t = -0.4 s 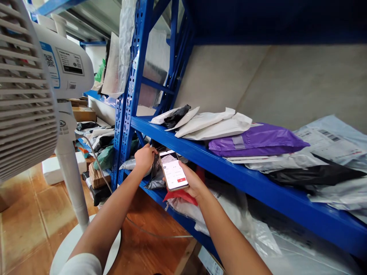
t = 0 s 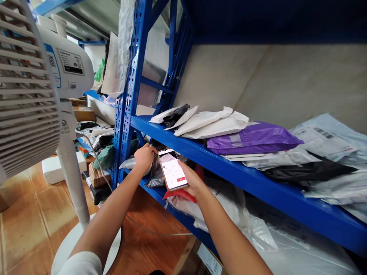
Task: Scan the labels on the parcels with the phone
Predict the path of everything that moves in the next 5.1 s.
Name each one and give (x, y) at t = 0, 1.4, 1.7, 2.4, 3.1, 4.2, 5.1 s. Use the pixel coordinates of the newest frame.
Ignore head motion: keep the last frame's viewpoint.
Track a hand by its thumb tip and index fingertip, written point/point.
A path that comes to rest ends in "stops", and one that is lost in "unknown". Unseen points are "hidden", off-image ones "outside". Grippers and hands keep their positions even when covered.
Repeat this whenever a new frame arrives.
smartphone: (173, 170) (173, 218) (161, 179) (150, 161) (151, 162) (180, 177) (177, 184)
grey plastic mailer: (129, 163) (137, 160) (144, 152) (139, 151) (140, 151) stops
black plastic mailer: (177, 166) (177, 166) (177, 166) (177, 166) (177, 166) (158, 169) (159, 172)
left hand: (152, 151)/(155, 153) (160, 170)/(153, 159) (142, 151)/(144, 146) (135, 149)/(138, 147) (135, 150)/(137, 148) (150, 186)/(154, 170) (149, 177)/(155, 171)
right hand: (176, 161)/(169, 161) (185, 232)/(172, 199) (166, 176)/(159, 170) (154, 156)/(150, 154) (155, 158)/(152, 155) (184, 173)/(180, 167) (175, 199)/(182, 174)

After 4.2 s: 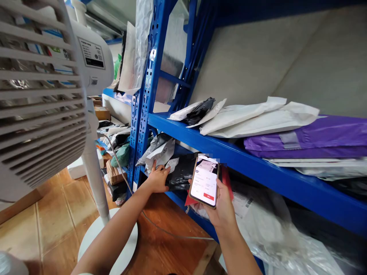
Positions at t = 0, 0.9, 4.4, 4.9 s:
smartphone: (205, 180) (205, 190) (166, 153) (165, 153)
grey plastic mailer: (157, 151) (157, 151) (148, 151) (149, 152)
black plastic mailer: (182, 172) (181, 174) (207, 169) (207, 169)
left hand: (168, 187)/(172, 170) (166, 177)/(172, 171) (143, 164)/(140, 165) (145, 162)/(142, 162)
right hand: (211, 177)/(204, 169) (205, 208)/(209, 178) (170, 150)/(168, 148) (169, 149)/(168, 147)

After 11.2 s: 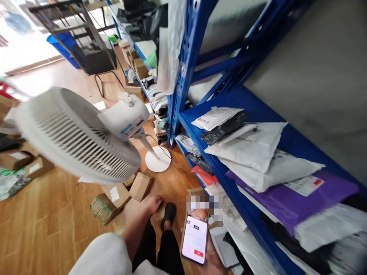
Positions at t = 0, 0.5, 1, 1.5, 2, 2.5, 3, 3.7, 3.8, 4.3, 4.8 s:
smartphone: (196, 236) outside outside outside outside outside outside outside outside outside (30, 254)
right hand: (212, 253)/(201, 227) outside unknown

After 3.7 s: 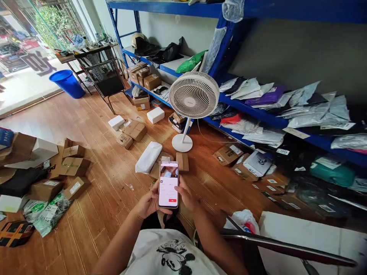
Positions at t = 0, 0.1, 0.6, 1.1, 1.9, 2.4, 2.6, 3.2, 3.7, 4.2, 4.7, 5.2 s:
smartphone: (169, 184) (170, 187) (175, 182) (173, 181) (184, 184) (193, 192) (196, 195) (191, 175) (199, 186) (196, 176) stops
small cardboard box: (182, 161) (182, 161) (182, 161) (182, 161) (182, 161) (184, 163) (185, 163) (188, 168) (192, 173) stops
left hand: (158, 198)/(163, 175) (161, 196)/(167, 178) (167, 188)/(173, 180) (167, 185)/(171, 179) (178, 180)/(181, 178) (191, 169)/(185, 161) (186, 167)/(184, 161) (180, 165)/(180, 160) (183, 172)/(183, 169) (182, 175)/(181, 174) stops
right hand: (174, 185)/(170, 176) (177, 181)/(172, 178) (183, 179)/(172, 178) (177, 178)/(172, 179) (193, 184)/(185, 181) unknown

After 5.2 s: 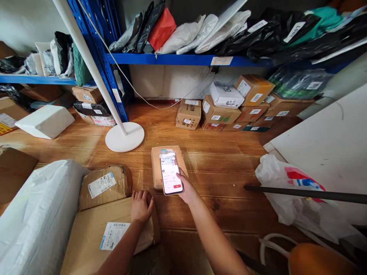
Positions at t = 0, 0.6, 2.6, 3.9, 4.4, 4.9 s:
smartphone: (170, 173) (179, 200) (144, 183) (152, 193) (160, 212) (182, 225)
rounded taped brown parcel: (105, 186) (105, 188) hidden hidden (154, 171) (154, 171)
long white wrapped parcel: (39, 215) (39, 215) (39, 215) (39, 215) (24, 236) (32, 233)
left hand: (152, 197)/(150, 193) (127, 191)/(119, 186) unknown
right hand: (175, 174)/(172, 165) (189, 215)/(180, 190) (150, 178)/(145, 175) (154, 206)/(153, 186) (165, 238)/(162, 200) (191, 249)/(184, 210)

